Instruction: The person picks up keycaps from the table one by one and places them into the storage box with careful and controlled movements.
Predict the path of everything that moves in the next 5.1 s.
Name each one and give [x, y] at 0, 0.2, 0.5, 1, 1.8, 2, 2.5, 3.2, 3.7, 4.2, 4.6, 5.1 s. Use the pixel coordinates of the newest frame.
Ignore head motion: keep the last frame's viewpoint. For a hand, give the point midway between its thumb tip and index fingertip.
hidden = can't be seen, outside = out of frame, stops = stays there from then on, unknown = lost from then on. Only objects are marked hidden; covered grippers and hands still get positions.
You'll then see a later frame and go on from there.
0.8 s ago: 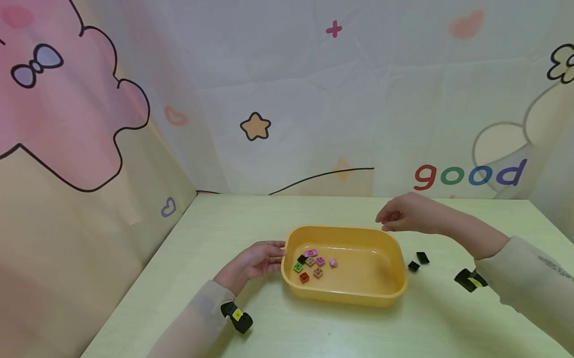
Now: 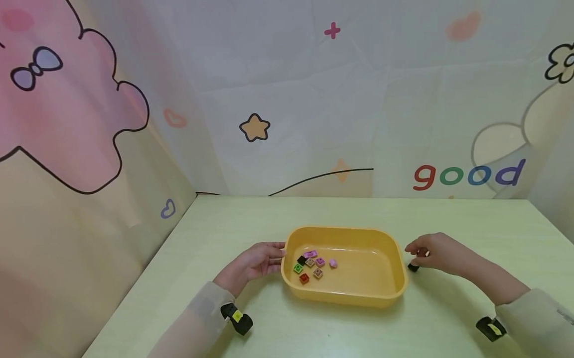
black square keycap: [413, 267] [413, 267] [413, 266] [412, 266] [411, 262] [414, 257] [416, 241] [393, 219] [370, 219] [348, 227] [336, 233] [327, 242]
right hand: [404, 253] [407, 257] [407, 259] [406, 261] [407, 257] [409, 254] [411, 240] [390, 219] [367, 220] [346, 227] [336, 232] [328, 240]

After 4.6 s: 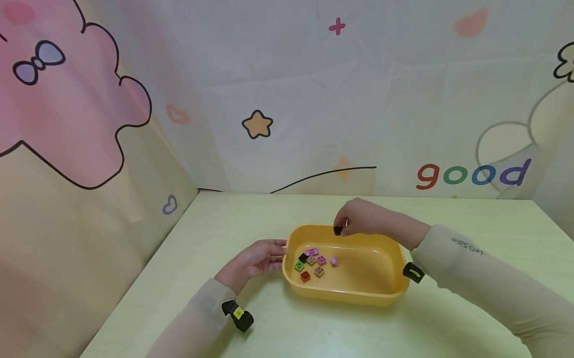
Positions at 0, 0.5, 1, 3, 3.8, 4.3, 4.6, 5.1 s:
black square keycap: [338, 231] [329, 240] [325, 244] [328, 251] stops
right hand: [338, 230] [329, 238] [326, 242] unknown

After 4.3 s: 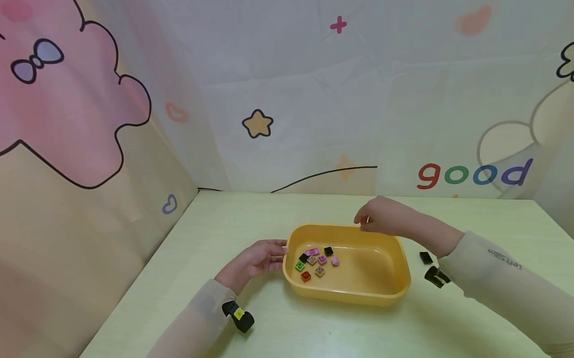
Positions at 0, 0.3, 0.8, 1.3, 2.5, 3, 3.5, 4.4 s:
wide black keycap: [426, 258] [426, 258] [426, 258] [426, 258] [425, 255] [426, 255] [428, 241] [409, 209]
right hand: [356, 225] [372, 224] [396, 230] [415, 239] [419, 253] [421, 252] [425, 239] [405, 210]

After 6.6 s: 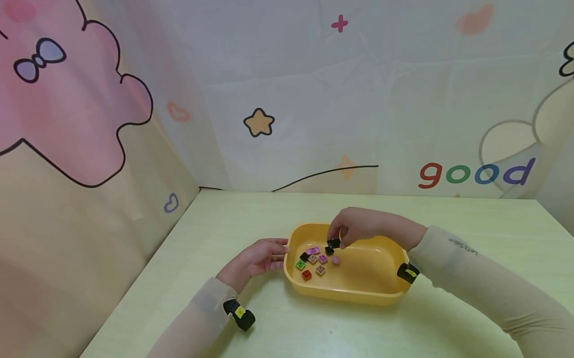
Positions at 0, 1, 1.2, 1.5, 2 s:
wide black keycap: [334, 243] [327, 265] [326, 267] stops
right hand: [334, 240] [328, 258] [328, 262] stops

